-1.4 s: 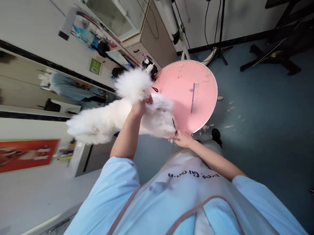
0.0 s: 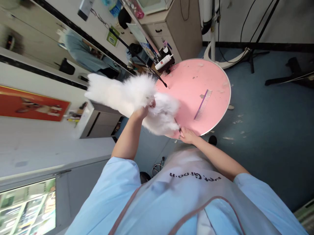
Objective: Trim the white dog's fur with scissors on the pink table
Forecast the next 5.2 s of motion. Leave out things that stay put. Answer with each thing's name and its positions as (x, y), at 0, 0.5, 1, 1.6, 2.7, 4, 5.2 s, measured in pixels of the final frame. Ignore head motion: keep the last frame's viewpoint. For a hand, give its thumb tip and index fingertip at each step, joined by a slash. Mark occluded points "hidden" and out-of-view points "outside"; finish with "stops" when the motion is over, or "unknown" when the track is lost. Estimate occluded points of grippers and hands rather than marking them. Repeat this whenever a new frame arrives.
grooming scissors: (179, 128) (176, 125) (178, 127) (177, 129) (169, 121) (176, 124) (176, 117)
fluffy white dog: (133, 102) (132, 102) (130, 110) (129, 112) (131, 112) (130, 108) (141, 103)
left hand: (152, 98)/(148, 104) (150, 98)/(148, 105) (152, 97)/(150, 103) (157, 87)/(152, 97) (157, 91)/(149, 99) (150, 99)/(151, 103) (149, 98)/(146, 108)
right hand: (179, 135)/(179, 130) (178, 130)/(176, 124) (178, 132)/(178, 128) (174, 136)/(176, 132) (170, 134)/(172, 128) (178, 131)/(177, 126) (180, 124)/(178, 118)

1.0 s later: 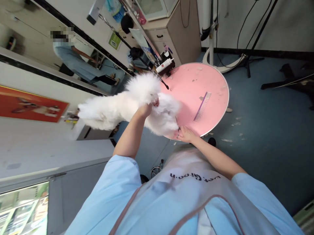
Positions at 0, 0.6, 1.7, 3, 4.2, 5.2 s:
grooming scissors: (178, 128) (177, 130) (169, 122) (176, 125) (176, 118) (182, 116)
fluffy white dog: (132, 110) (131, 111) (133, 112) (132, 108) (143, 103) (145, 97)
left hand: (154, 96)/(152, 103) (159, 88)/(153, 98) (159, 91)/(151, 99) (152, 99)/(152, 103) (152, 98)/(147, 108) (148, 96)/(144, 108)
right hand: (178, 133)/(178, 129) (174, 137)/(175, 133) (170, 135)/(172, 129) (178, 132)/(176, 128) (180, 125)/(178, 119) (184, 122)/(182, 118)

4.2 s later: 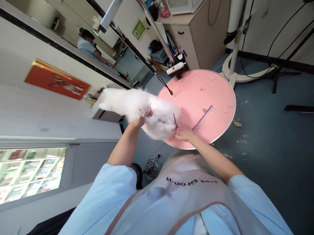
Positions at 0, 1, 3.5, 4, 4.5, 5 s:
grooming scissors: (175, 124) (182, 124) (168, 140) (183, 148) (188, 132) (176, 126)
purple metal comb: (203, 118) (203, 118) (167, 144) (190, 144) (201, 128) (201, 128)
fluffy white dog: (140, 111) (142, 106) (134, 111) (138, 116) (143, 117) (144, 112)
left hand: (146, 110)/(145, 114) (143, 108)/(141, 113) (159, 104)/(157, 107) (154, 103)/(150, 107) (149, 111)/(144, 115) (144, 110)/(142, 115)
right hand: (178, 132)/(177, 125) (183, 130)/(182, 125) (173, 133)/(173, 137) (185, 140)/(182, 142) (180, 136)/(183, 133) (179, 135)/(179, 130)

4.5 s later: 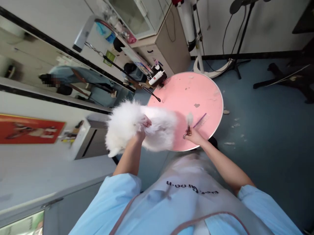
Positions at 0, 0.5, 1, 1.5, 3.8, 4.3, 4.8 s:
grooming scissors: (189, 130) (175, 129) (181, 132) (175, 127) (174, 121) (172, 121) (176, 116)
fluffy white dog: (141, 126) (142, 119) (132, 118) (132, 120) (141, 122) stops
left hand: (146, 116)/(141, 124) (142, 114)/(140, 124) (135, 117)/(137, 126) (135, 117)/(136, 127) (136, 105)/(143, 114) (138, 104)/(142, 113) (138, 102)/(142, 112)
right hand: (183, 136)/(184, 133) (181, 136)/(180, 132) (183, 134)/(180, 132) (181, 134)/(179, 129) (177, 124)/(174, 122) (177, 125)/(173, 122) (180, 127)/(176, 121)

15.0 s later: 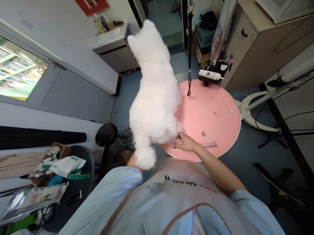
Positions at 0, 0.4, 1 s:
grooming scissors: (177, 133) (175, 128) (203, 149)
purple metal comb: (207, 145) (207, 145) (195, 147)
right hand: (177, 144)/(177, 139) (179, 139)/(179, 135) (205, 148)/(205, 145)

